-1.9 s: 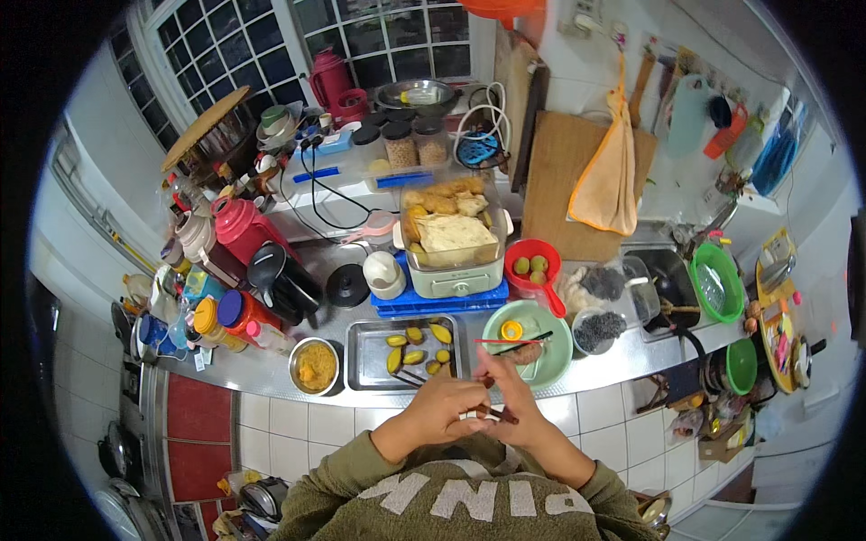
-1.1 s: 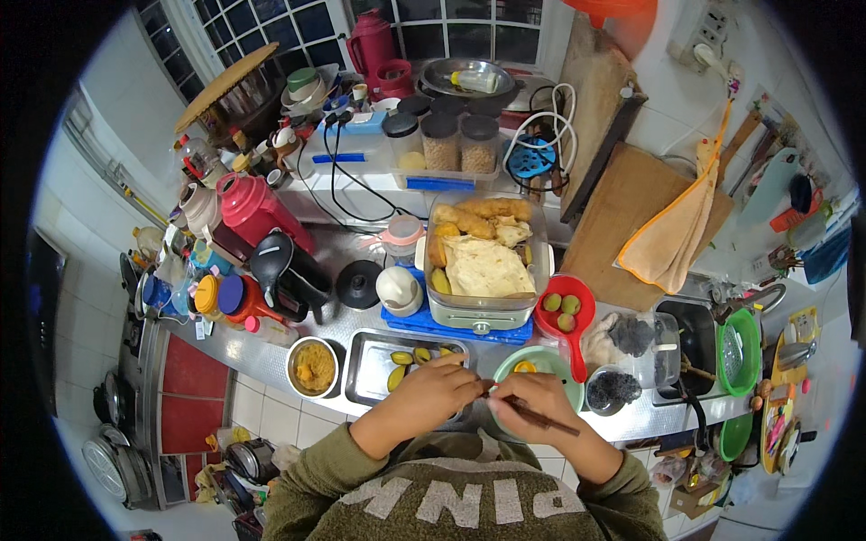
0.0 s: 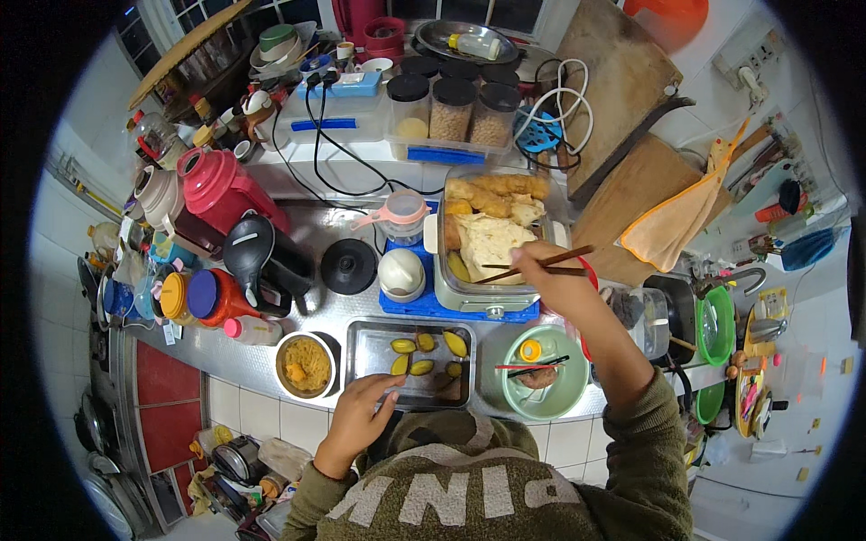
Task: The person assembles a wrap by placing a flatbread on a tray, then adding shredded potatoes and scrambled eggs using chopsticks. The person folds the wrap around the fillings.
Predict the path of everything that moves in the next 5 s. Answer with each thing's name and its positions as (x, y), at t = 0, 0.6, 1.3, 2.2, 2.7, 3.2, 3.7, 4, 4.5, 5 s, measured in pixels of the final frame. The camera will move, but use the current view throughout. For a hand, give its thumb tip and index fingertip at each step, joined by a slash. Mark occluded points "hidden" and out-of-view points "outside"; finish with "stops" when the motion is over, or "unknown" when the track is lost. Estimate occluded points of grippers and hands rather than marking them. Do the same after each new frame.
brown wooden chopsticks: (539, 268) (569, 245) (586, 256) (603, 218) (585, 240) (595, 236) (638, 239) (597, 319) (469, 408) (444, 432)
large thin flatbread: (494, 248) (501, 246) (509, 250) (508, 213) (503, 226) (506, 217) (533, 195) (470, 277) (417, 346) (422, 369)
left hand: (396, 394)/(401, 380) (414, 338)/(420, 318) (474, 241)/(484, 230) (378, 308)/(382, 293) (384, 342)/(386, 326) (368, 355)/(371, 339) (342, 350)/(347, 336) (348, 375)/(355, 363) (360, 374)/(368, 366) (382, 371)/(380, 360)
right hand: (515, 253)/(521, 268) (557, 229)/(553, 244) (592, 240)/(577, 257) (616, 197)/(595, 211) (594, 222)/(576, 234) (609, 220)/(591, 227) (672, 229)/(644, 229) (651, 310)/(618, 313) (444, 398)/(444, 395) (438, 424)/(439, 426)

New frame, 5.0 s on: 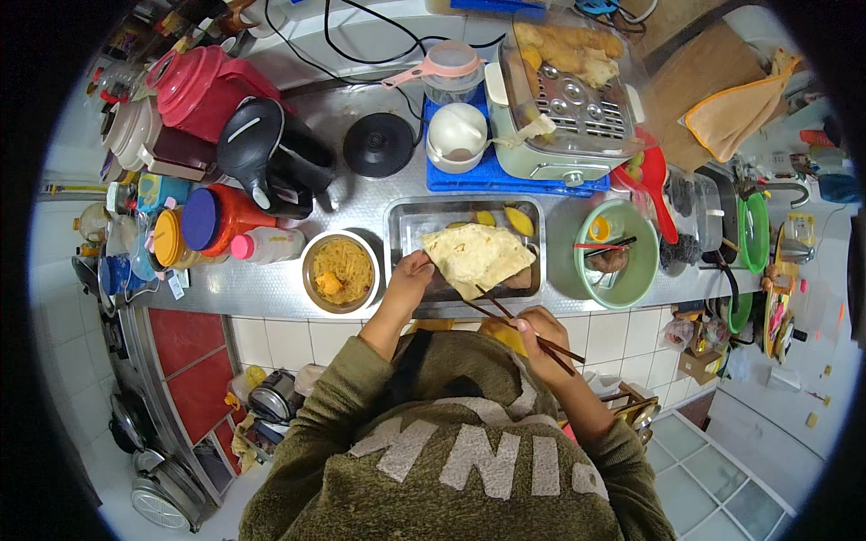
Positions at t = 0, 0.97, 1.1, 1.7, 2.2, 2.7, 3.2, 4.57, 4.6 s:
brown wooden chopsticks: (524, 330) (537, 321) (561, 321) (586, 323) (566, 314) (550, 325) (592, 338) (693, 207) (690, 215)
small torn scrap of flatbread: (534, 128) (534, 128) (534, 128) (534, 128) (534, 128) (534, 128) (534, 128) (611, 108) (602, 114)
left hand: (433, 264)/(427, 252) (446, 258)/(445, 241) (447, 256)/(447, 232) (413, 262)/(409, 246) (477, 293)/(478, 258) (433, 238)/(431, 213) (446, 229)/(439, 222) (462, 280)/(461, 273) (462, 281)/(462, 274)
right hand: (518, 321)/(516, 323) (541, 309)/(534, 309) (579, 312)/(560, 311) (611, 327)/(591, 321) (580, 304)/(561, 304) (551, 317)/(548, 312) (615, 326)/(589, 329) (741, 226)/(702, 201) (736, 229)/(697, 206)

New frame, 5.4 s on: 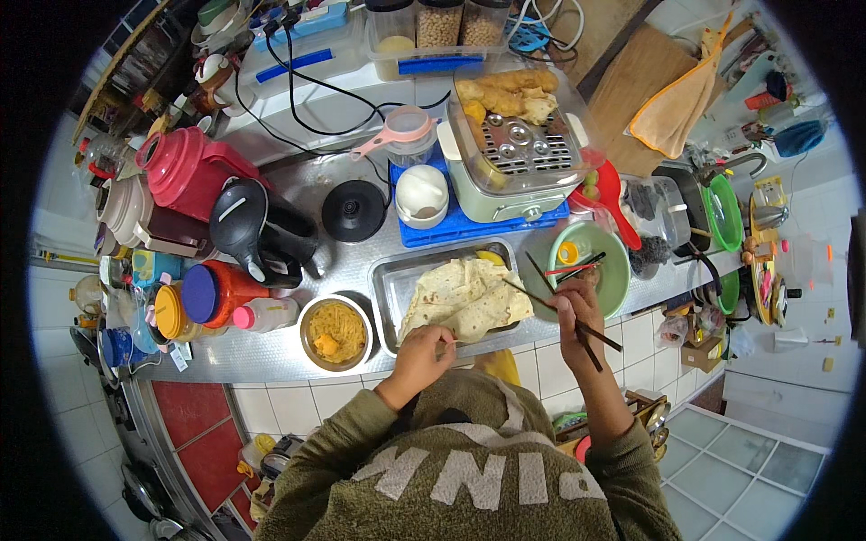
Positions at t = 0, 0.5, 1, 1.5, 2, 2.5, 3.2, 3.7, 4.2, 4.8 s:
brown wooden chopsticks: (568, 315) (505, 299) (516, 325) (516, 328) (528, 314) (524, 283) (513, 348) (515, 344) (517, 348) (520, 351)
large thin flatbread: (467, 298) (469, 300) (470, 309) (476, 311) (471, 299) (449, 295) (452, 290) (454, 295) stops
left hand: (451, 346)/(446, 340) (455, 350)/(451, 344) (451, 288)/(445, 263) (459, 291)/(452, 280) (427, 295)/(416, 288) (390, 302)/(379, 295) (431, 359)/(441, 345) (437, 358)/(441, 351) (440, 362)/(439, 358) (339, 365)/(344, 365)
right hand: (562, 298)/(557, 300) (486, 308)/(494, 313) (492, 326)/(499, 334) (495, 330)/(500, 339) (508, 322)/(509, 318) (517, 285)/(524, 277) (495, 357)/(489, 336) (499, 359)/(497, 345) (497, 359)/(495, 341) (513, 338)/(510, 336)

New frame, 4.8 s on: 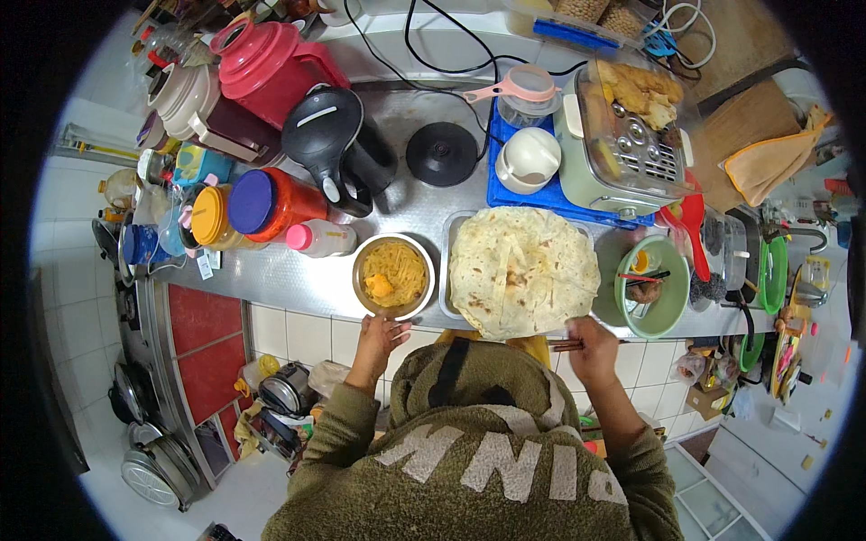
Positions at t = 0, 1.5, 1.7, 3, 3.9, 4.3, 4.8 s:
brown wooden chopsticks: (576, 345) (662, 115) (654, 117) (579, 258) (655, 132) (718, 148) (680, 288)
shorter fried dough stick: (622, 89) (611, 78) (607, 72) (523, 243) stops
longer fried dough stick: (649, 81) (649, 81) (649, 81) (649, 81) (649, 81) (670, 80) (601, 239)
left hand: (382, 310)/(385, 311) (403, 351)/(406, 347) (411, 355)/(414, 347) (515, 298)/(521, 268) (486, 314)/(488, 291) (486, 308)/(486, 286) (501, 295)/(505, 274)
right hand: (572, 330)/(571, 327) (650, 102)/(647, 104) (645, 105)/(646, 106) (582, 243)/(567, 249) (644, 142)/(654, 139) (711, 132)/(707, 127) (702, 280)/(673, 283)

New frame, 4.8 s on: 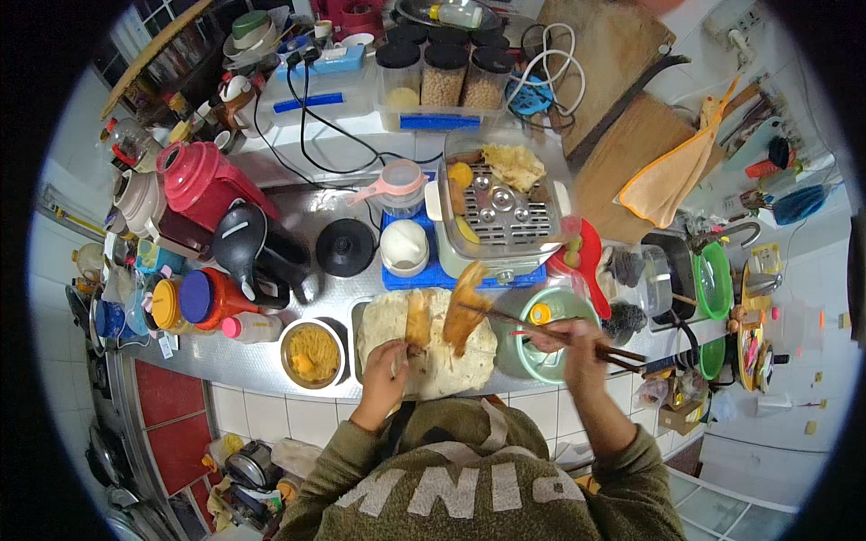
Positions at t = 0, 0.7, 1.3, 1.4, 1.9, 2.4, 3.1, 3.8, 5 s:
brown wooden chopsticks: (555, 335) (493, 311) (501, 319) (496, 324) (510, 342) (490, 346) (481, 350) (464, 361) (441, 333)
longer fried dough stick: (465, 307) (440, 322) (437, 317) (426, 300) (448, 327) (441, 328) stops
round metal bowl: (313, 354) (313, 354) (313, 354) (313, 354) (313, 354) (313, 354) (313, 354) (313, 354) (387, 313)
shredded potatoes: (315, 352) (315, 352) (315, 352) (315, 352) (315, 352) (315, 352) (315, 352) (315, 352) (392, 311)
left hand: (403, 365)/(403, 347) (420, 367)/(423, 349) (403, 355)/(413, 349) (392, 347)/(401, 342) (408, 351)/(405, 338) (412, 327)/(405, 307) (412, 325)/(410, 304) (296, 386)/(281, 379) (360, 335)/(357, 318)
right hand: (576, 323)/(550, 332) (501, 296)/(486, 306) (492, 312)/(488, 316) (486, 325)/(481, 320) (506, 336)/(498, 342) (495, 333)/(481, 338) (481, 339)/(472, 342) (473, 351)/(458, 357) (433, 334)/(438, 330)

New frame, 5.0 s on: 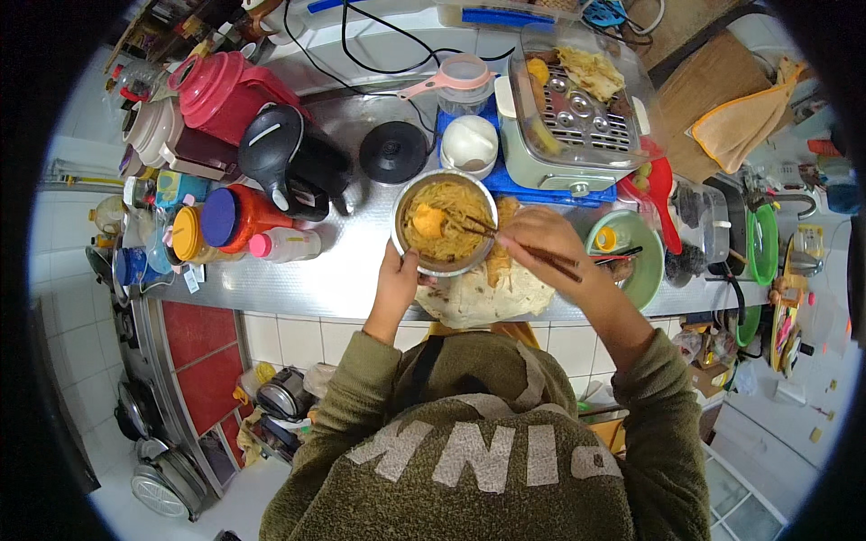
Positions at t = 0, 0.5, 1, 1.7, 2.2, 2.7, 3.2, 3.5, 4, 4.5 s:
brown wooden chopsticks: (514, 245) (481, 288) (525, 278) (511, 277) (518, 277) (550, 269) (495, 280) (520, 285) (509, 306) (543, 294)
round metal bowl: (445, 223) (440, 246) (442, 249) (444, 252) (445, 251) (438, 257) (442, 260) (437, 260) (436, 270) (431, 267)
shredded potatoes: (451, 220) (454, 237) (481, 229) (485, 231) (488, 226) (492, 226) (494, 227) stops
left hand: (413, 248)/(409, 229) (420, 279)/(417, 266) (425, 282)/(417, 268) (421, 286)/(415, 271) (424, 285)/(416, 267) (415, 288)/(409, 273) (416, 289)/(409, 270) (412, 291)/(404, 271) (408, 299)/(405, 283) (403, 298)/(401, 283)
right hand: (506, 245)/(511, 242) (483, 310)/(488, 300) (518, 285)/(518, 275) (510, 291)/(509, 280) (512, 286)/(511, 275) (539, 263)/(539, 260) (490, 293)/(488, 283) (518, 298)/(519, 288) (509, 317)/(509, 309) (538, 294)/(539, 287)

